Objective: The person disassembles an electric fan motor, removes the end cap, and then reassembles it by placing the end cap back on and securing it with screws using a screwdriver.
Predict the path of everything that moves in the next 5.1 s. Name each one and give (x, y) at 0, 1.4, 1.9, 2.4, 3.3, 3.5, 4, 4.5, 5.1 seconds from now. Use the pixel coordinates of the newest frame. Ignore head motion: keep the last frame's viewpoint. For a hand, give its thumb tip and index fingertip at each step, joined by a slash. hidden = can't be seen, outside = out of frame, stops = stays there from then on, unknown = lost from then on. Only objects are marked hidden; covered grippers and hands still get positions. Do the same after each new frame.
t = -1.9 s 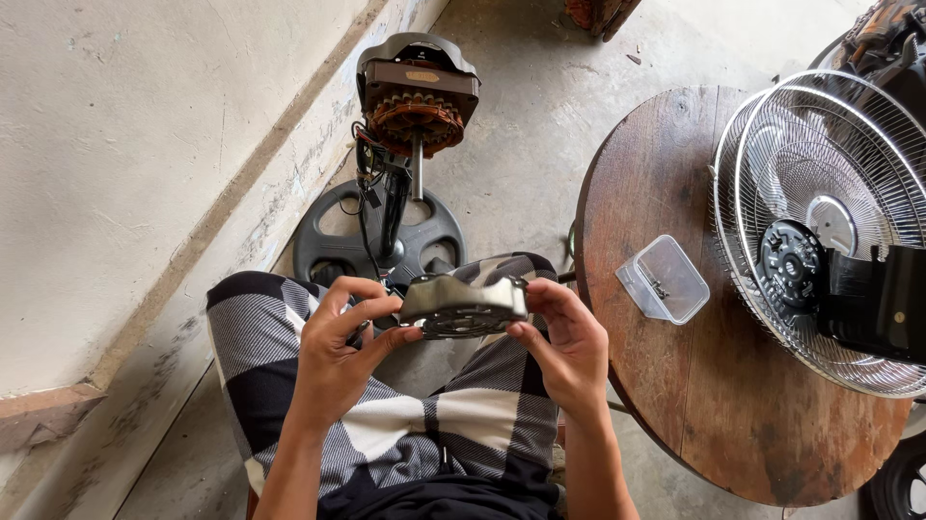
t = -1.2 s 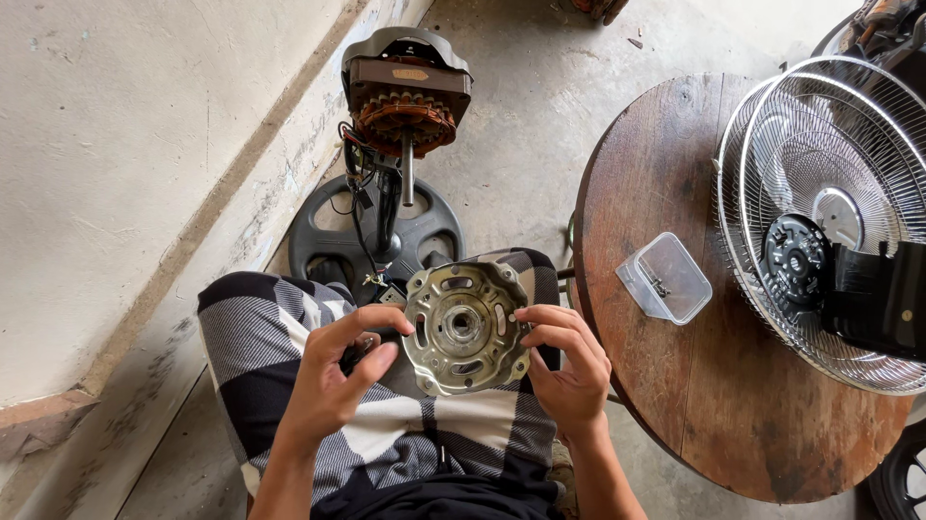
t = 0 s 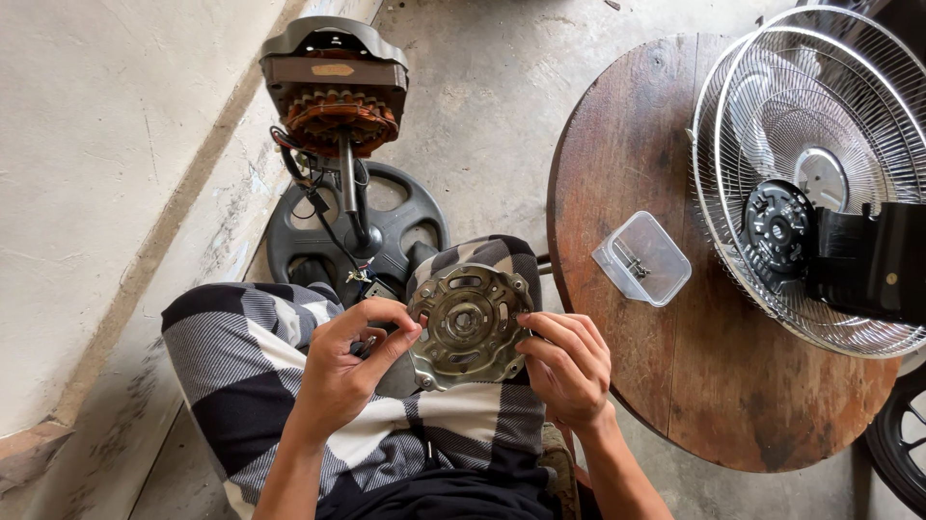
silver metal motor end cap: (466, 325) (776, 270) (775, 227) (776, 222) (768, 236) stops
black-handled screwdriver: (365, 345) (700, 275) (706, 232) (717, 233) (700, 247) (678, 249) (583, 238) (437, 233) (290, 141)
left hand: (410, 333)/(410, 327) (705, 293)/(718, 262) (719, 245)/(710, 230) (728, 240)/(720, 227) (710, 257)/(706, 238) (688, 262)/(685, 239) (592, 246)/(589, 229) (457, 236)/(455, 218) (342, 152)/(309, 114)
right hand: (528, 338)/(527, 338) (764, 324)/(786, 312) (760, 271)/(785, 254) (763, 261)/(787, 246) (764, 272)/(782, 250) (735, 280)/(762, 247) (637, 275)/(668, 229) (500, 266)/(516, 210) (401, 157)/(435, 70)

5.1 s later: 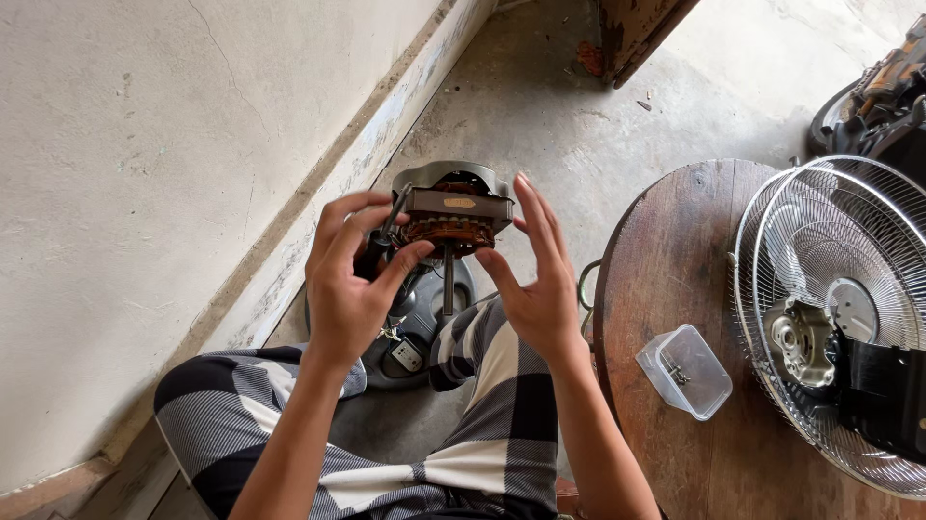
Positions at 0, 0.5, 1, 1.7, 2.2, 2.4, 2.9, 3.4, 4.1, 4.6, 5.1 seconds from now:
black-handled screwdriver: (382, 237) (392, 221) (370, 208) (379, 198) (369, 212) (375, 205) (374, 204) (369, 205) (367, 233) (406, 321) (596, 370)
fan motor with copper windings and shaft: (453, 211) (458, 203) (446, 204) (445, 199) (443, 200) (444, 194) (450, 192) (445, 192) (448, 202) (446, 213) (446, 213)
left hand: (427, 249)/(403, 215) (439, 232)/(414, 181) (415, 217)/(393, 173) (410, 200)/(395, 165) (396, 211)/(392, 185) (388, 211)/(393, 199) (417, 225)/(390, 176) (415, 223)/(387, 176) (414, 241)/(383, 193) (411, 334)/(426, 317) (607, 380)/(604, 351)
right hand: (477, 253)/(520, 183) (483, 227)/(509, 176) (496, 231)/(505, 170) (497, 203)/(487, 158) (502, 218)/(492, 166) (499, 210)/(495, 169) (506, 207)/(493, 173) (506, 205)/(486, 169) (476, 244)/(499, 187) (523, 321)/(514, 285) (621, 391)/(615, 354)

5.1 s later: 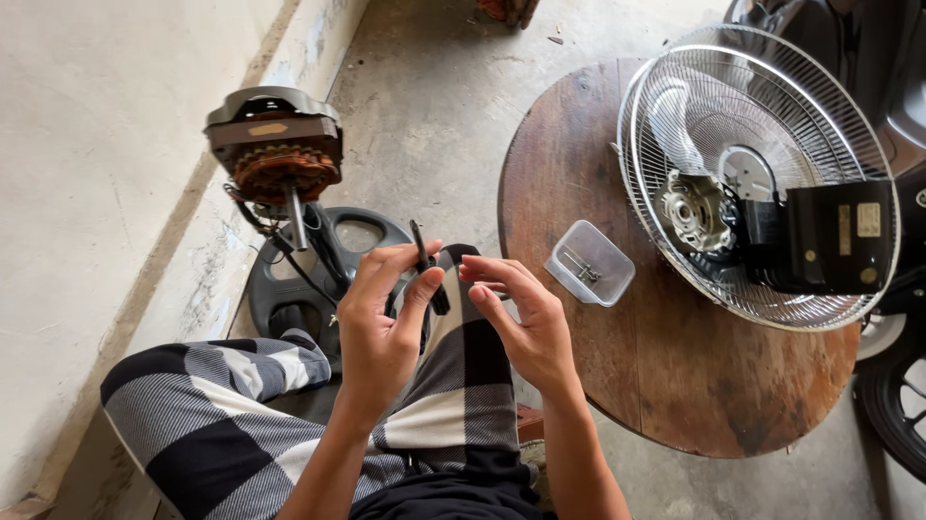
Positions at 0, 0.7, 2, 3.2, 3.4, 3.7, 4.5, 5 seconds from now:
black-handled screwdriver: (428, 267) (559, 313) (582, 301) (579, 309) stops
left hand: (438, 273)/(434, 249) (566, 308)/(534, 261) (582, 296)/(563, 266) (522, 305)/(509, 274) (482, 302)/(467, 274) (410, 308)/(390, 282) (202, 166)/(205, 104) (202, 142)/(241, 121)
right hand: (473, 289)/(466, 257) (570, 336)/(574, 312) (595, 313)/(603, 292) (558, 327)/(571, 306) (524, 323)/(533, 300) (455, 320)/(459, 283) (320, 167)/(326, 97) (315, 124)/(295, 101)

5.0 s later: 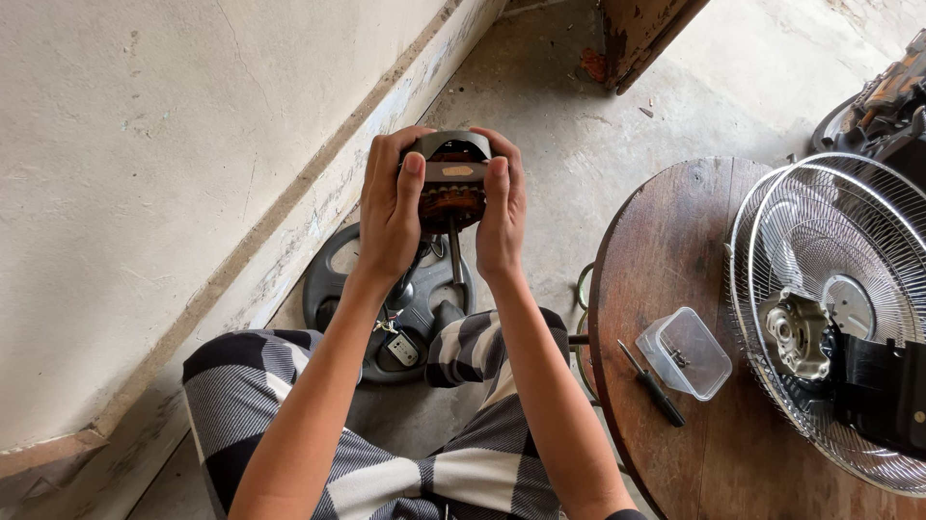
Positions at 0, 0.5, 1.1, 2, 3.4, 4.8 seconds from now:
left hand: (409, 156)/(431, 140) (410, 149)/(431, 138) (408, 119)/(440, 128) (407, 108)/(447, 122) (387, 176)/(406, 131) (419, 202)/(396, 150)
right hand: (502, 162)/(476, 133) (520, 159)/(477, 136) (519, 189)/(491, 145) (488, 221)/(489, 178) (511, 207)/(498, 172) (464, 233)/(503, 184)

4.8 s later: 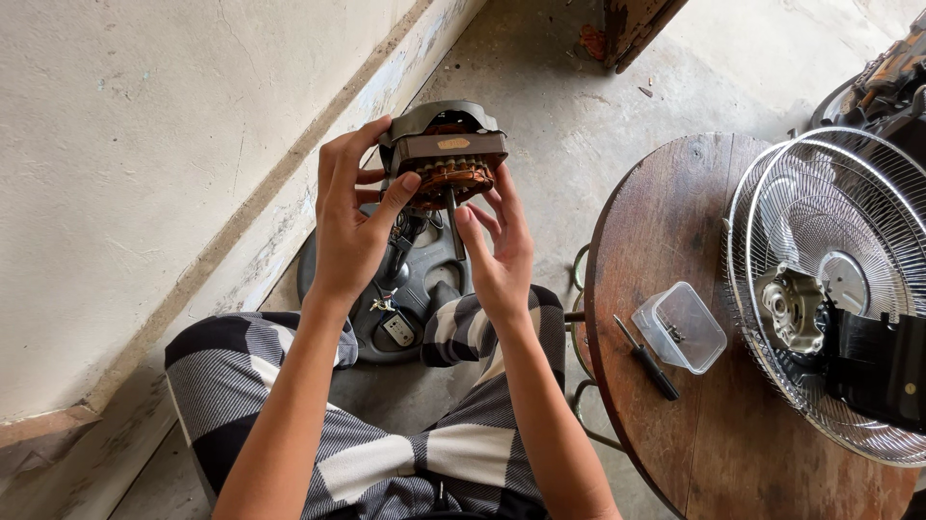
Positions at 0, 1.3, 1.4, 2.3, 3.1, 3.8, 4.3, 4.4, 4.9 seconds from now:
left hand: (415, 176)/(391, 122) (405, 200)/(400, 165) (405, 203)/(401, 168) (407, 206)/(406, 181) (431, 206)/(378, 125) (414, 197)/(387, 110) (429, 236)/(408, 191) (464, 255)/(456, 212) (645, 335)/(660, 301)
right hand: (461, 210)/(502, 160) (504, 178)/(488, 169) (504, 174)/(488, 170) (505, 171)/(488, 170) (463, 223)/(468, 209) (427, 239)/(448, 223) (473, 281)/(499, 239) (508, 292)/(533, 252) (670, 368)/(705, 332)

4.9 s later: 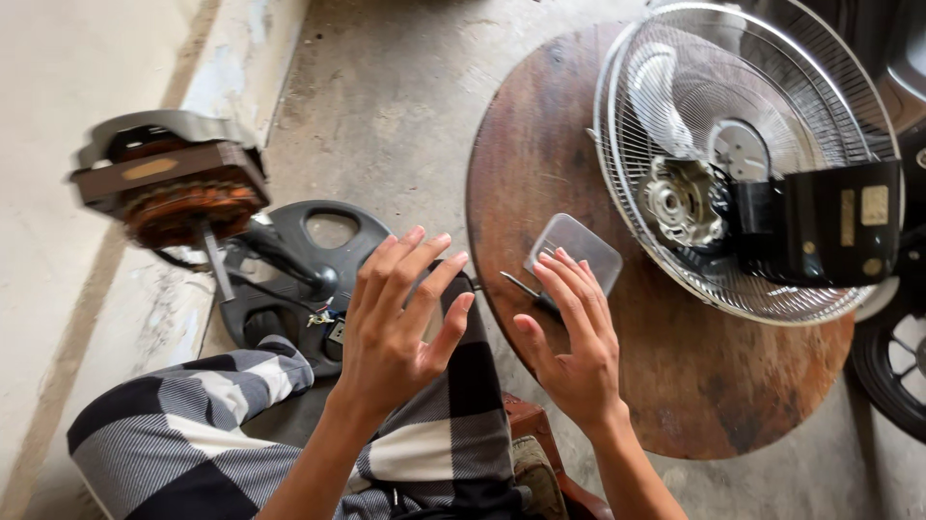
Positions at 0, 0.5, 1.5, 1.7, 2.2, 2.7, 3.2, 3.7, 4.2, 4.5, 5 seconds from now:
clear plastic container of screws: (574, 256) (574, 256) (576, 264) (570, 254) (543, 254) (502, 271) (447, 298) (425, 313) (423, 316) (427, 317) (446, 319)
left hand: (465, 293)/(460, 254) (580, 309)/(588, 262) (567, 257)/(557, 220) (557, 250)/(546, 215) (523, 252)/(515, 217) (466, 275)/(460, 241) (403, 310)/(398, 277) (376, 331)/(373, 300) (375, 334)/(371, 306) (378, 336)/(376, 307) (401, 338)/(397, 310)
right hand: (520, 313)/(539, 265) (617, 327)/(653, 284) (613, 295)/(621, 268) (608, 288)/(619, 255) (582, 286)/(593, 250) (543, 296)/(552, 260) (489, 317)/(486, 281) (464, 332)/(462, 292) (460, 333)/(461, 295) (466, 335)/(465, 296) (485, 337)/(484, 296)

